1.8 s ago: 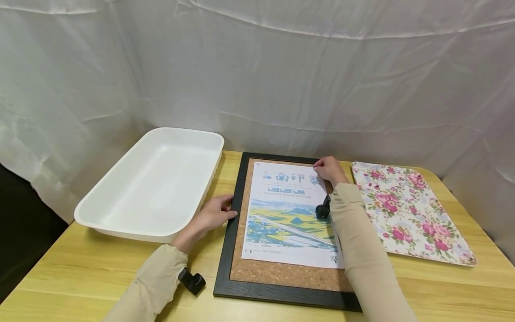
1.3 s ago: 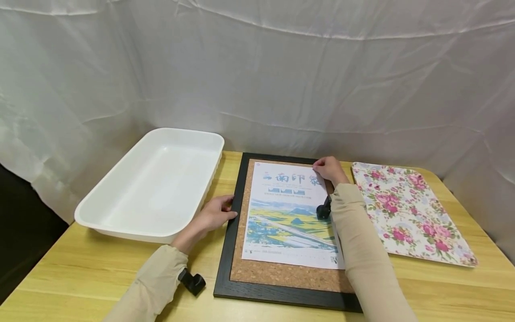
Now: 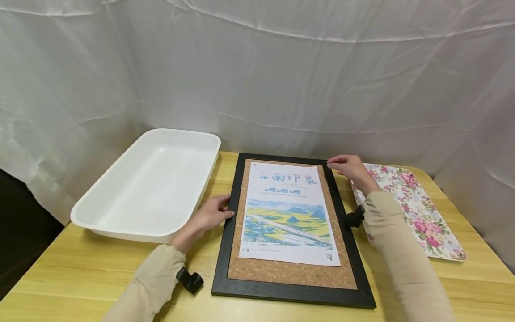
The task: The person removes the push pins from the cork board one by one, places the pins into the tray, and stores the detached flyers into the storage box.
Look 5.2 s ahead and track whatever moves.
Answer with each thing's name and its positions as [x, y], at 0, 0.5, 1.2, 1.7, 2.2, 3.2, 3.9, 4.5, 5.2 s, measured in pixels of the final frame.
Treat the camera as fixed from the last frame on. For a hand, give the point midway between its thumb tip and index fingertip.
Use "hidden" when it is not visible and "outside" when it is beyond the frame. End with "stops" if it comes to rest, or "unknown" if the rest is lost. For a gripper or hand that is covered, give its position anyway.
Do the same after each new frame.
dark purple push pin: [327, 164] [342, 184] [342, 184] [343, 180] [343, 176] [363, 187] [363, 192] [366, 192] hidden
right hand: [330, 164] [354, 170] [345, 183] [347, 181] [345, 176] [365, 186] [367, 192] [370, 180] [325, 162]

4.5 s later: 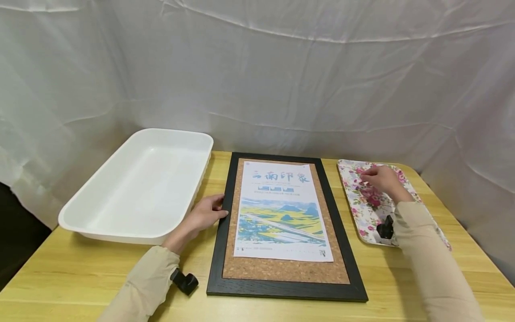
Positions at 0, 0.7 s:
right hand: [361, 178] [317, 161]

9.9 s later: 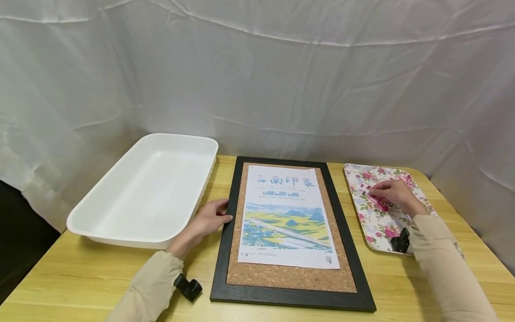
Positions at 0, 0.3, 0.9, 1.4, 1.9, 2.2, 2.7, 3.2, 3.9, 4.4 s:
left hand: [232, 207] [232, 207] [232, 207] [232, 206] [232, 205] [236, 200] [244, 219] [249, 235] [255, 240] [253, 232]
right hand: [371, 191] [371, 192] [371, 192] [375, 185] [370, 177] [361, 174] [333, 176] [318, 173] stops

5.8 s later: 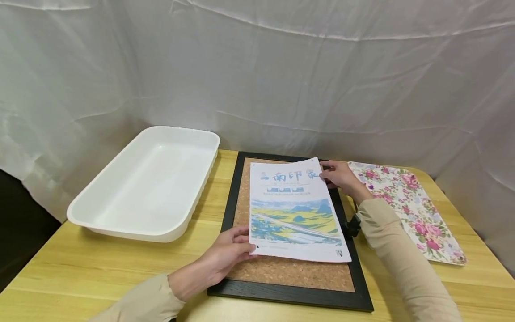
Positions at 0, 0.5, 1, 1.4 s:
landscape-print paper flyer: [292, 207] [288, 199] [284, 188] [276, 176]
left hand: [256, 238] [243, 228] [234, 216] [222, 205]
right hand: [321, 168] [323, 164] [323, 154] [316, 145]

